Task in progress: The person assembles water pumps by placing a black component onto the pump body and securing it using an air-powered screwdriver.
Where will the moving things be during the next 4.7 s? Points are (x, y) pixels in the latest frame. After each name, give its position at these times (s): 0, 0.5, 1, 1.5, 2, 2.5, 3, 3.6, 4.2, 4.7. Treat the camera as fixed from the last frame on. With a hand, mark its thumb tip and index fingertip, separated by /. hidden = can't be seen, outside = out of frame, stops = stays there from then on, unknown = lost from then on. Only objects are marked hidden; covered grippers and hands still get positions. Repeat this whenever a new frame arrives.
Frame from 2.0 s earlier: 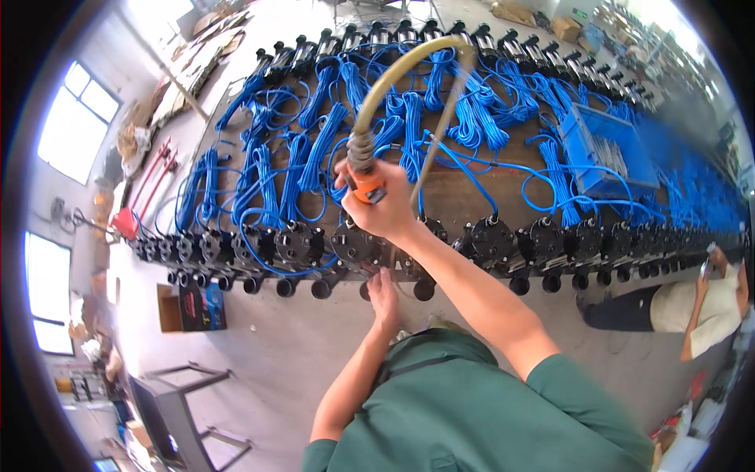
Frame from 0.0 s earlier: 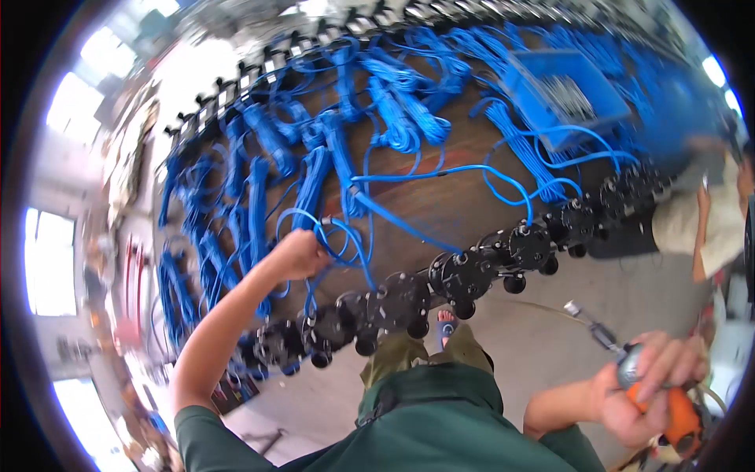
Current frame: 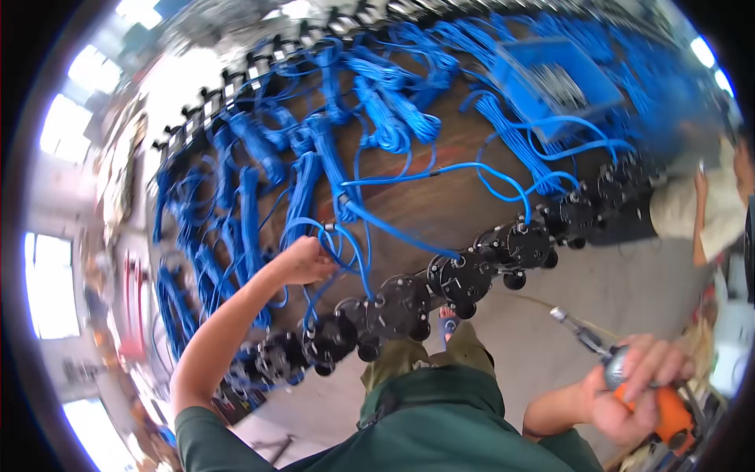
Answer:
orange air-powered screwdriver: (655, 405) (498, 362) (458, 318) (427, 292) (403, 322) (362, 341) (367, 331) (530, 419) (481, 331) (465, 317)
left hand: (333, 269)/(327, 269) (402, 283)/(413, 280) (412, 285)/(415, 286) (411, 286)/(416, 289) (379, 284)/(381, 275) (387, 304)/(390, 300) (386, 300)/(389, 296) (308, 359)/(301, 361) (434, 295)/(436, 291) (431, 298)/(434, 291)
right hand: (643, 394)/(671, 374) (466, 347)/(499, 324) (430, 305)/(459, 282) (405, 278)/(423, 259) (388, 315)/(413, 276) (352, 325)/(354, 298) (348, 318)/(347, 302) (508, 390)/(520, 380) (453, 331)/(436, 300) (433, 322)/(422, 305)

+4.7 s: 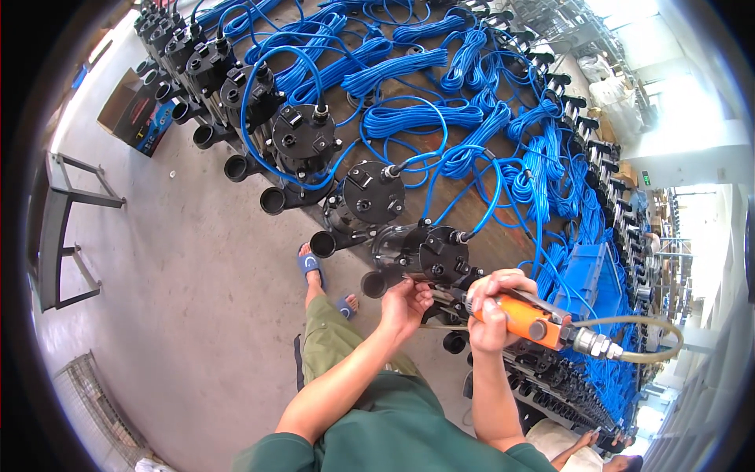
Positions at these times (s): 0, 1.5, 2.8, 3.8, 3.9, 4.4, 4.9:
orange air-powered screwdriver: (521, 320) (564, 289) (501, 276) (648, 427) (646, 446) (528, 328) (512, 297)
left hand: (407, 278)/(418, 277) (419, 281)/(396, 227) (416, 278)/(390, 226) (403, 291)/(389, 267) (413, 294)/(411, 283) (416, 289)/(418, 282) (415, 286)/(418, 280)
right hand: (487, 297)/(503, 278) (519, 274)/(541, 241) (456, 259)/(466, 221) (642, 390)/(665, 367) (641, 422)/(666, 393) (502, 314)/(518, 294) (488, 295)/(494, 281)

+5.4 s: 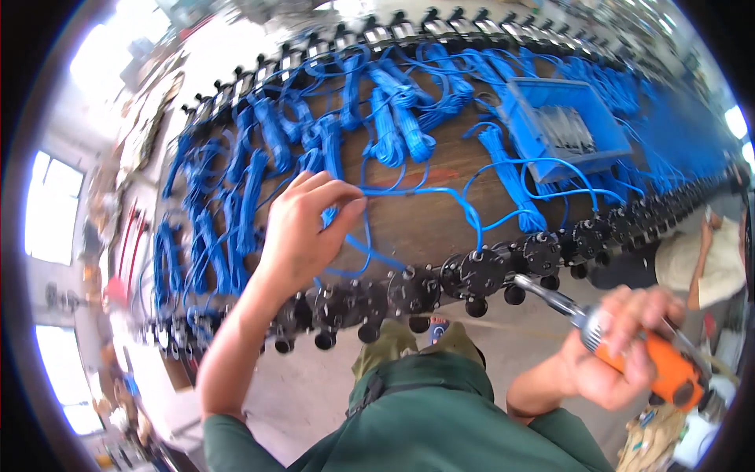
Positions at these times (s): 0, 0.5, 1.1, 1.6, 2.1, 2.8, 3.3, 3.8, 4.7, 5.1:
orange air-powered screwdriver: (652, 360) (514, 334) (451, 278) (451, 283) (383, 296) (438, 288) (522, 307) (487, 300) (462, 293) (426, 296)
left hand: (356, 204)/(356, 199) (410, 276)/(425, 282) (422, 283)/(425, 283) (391, 290)/(397, 285) (396, 289)/(396, 285) (355, 189)/(349, 185) (436, 298)/(441, 295) (438, 297)/(440, 294) (440, 294)/(380, 283) (441, 294)/(390, 281)
right hand: (634, 348)/(666, 303) (481, 324)/(516, 312) (427, 266)/(443, 249) (429, 266)/(447, 245) (368, 281)/(372, 263) (394, 279)/(394, 248) (489, 307)/(489, 273) (460, 303)/(454, 272) (434, 305)/(423, 290) (398, 299)/(379, 271)

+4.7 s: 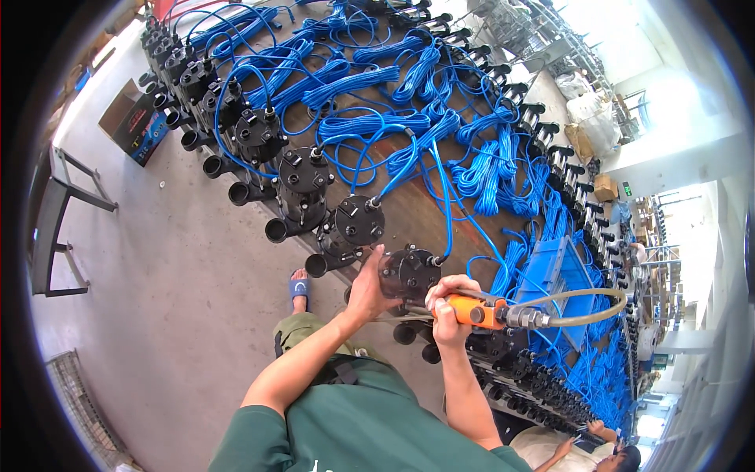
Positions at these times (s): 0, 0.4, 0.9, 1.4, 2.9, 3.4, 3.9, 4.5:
orange air-powered screwdriver: (470, 310) (509, 282) (465, 234) (437, 277) (550, 380) (485, 323) (609, 432) (546, 396)
left hand: (400, 300)/(379, 245) (400, 301)/(380, 251) (403, 299)/(389, 260) (400, 298)/(385, 254) (400, 313)/(400, 307) (402, 310)/(401, 306) (466, 261)/(469, 258) (429, 288)/(436, 305)
right hand: (437, 300)/(446, 282) (477, 266)/(493, 238) (434, 224)/(446, 210) (402, 266)/(411, 250) (531, 361)/(549, 342) (456, 315)/(465, 303) (599, 419)/(627, 404) (528, 376)/(542, 378)

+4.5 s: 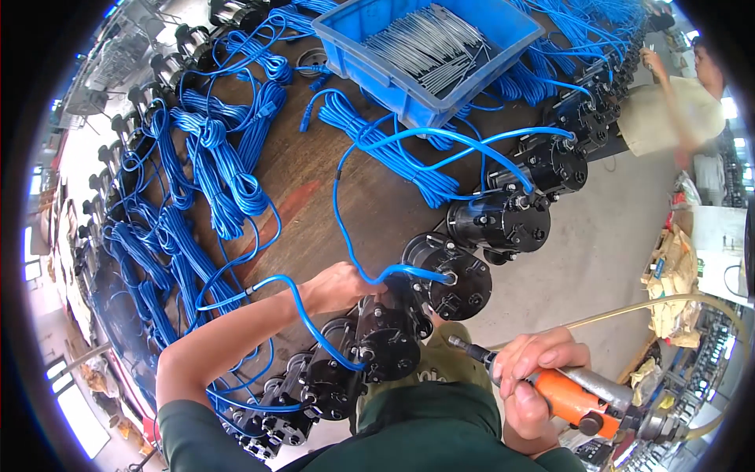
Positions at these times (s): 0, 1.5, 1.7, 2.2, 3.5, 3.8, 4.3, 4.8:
orange air-powered screwdriver: (570, 399) (367, 430) (360, 417) outside (578, 433) (536, 379) (494, 338) (465, 339)
left hand: (364, 293)/(387, 289) (366, 317)/(367, 311) (360, 314)/(361, 307) (376, 429)/(371, 433) (406, 286)/(406, 279) (410, 279)/(409, 278) (410, 285)/(412, 280) (421, 299)/(431, 292)
right hand: (516, 385)/(548, 356) (338, 401)/(326, 392) (335, 397)/(311, 382) (523, 458)/(548, 470) (518, 427)/(517, 425) (477, 377)/(465, 368) (445, 344)/(423, 330) (421, 354)/(396, 343)

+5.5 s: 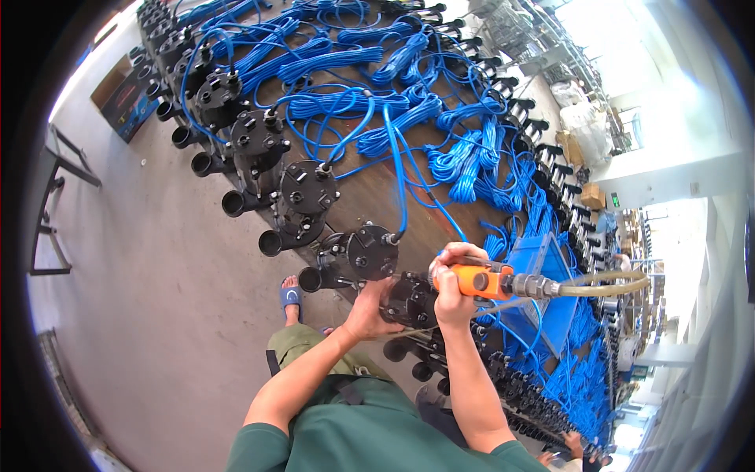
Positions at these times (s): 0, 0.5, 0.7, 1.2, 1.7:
orange air-powered screwdriver: (472, 280) (460, 328) (429, 321) (489, 283) (519, 307)
left hand: (400, 327)/(390, 274) (402, 323)/(387, 275) (393, 311)/(378, 269) (396, 312)/(369, 280) (391, 345)/(387, 325)
right hand: (439, 264)/(453, 249) (421, 314)/(428, 297) (401, 315)/(405, 293) (474, 278)/(481, 270) (503, 297)/(516, 283)

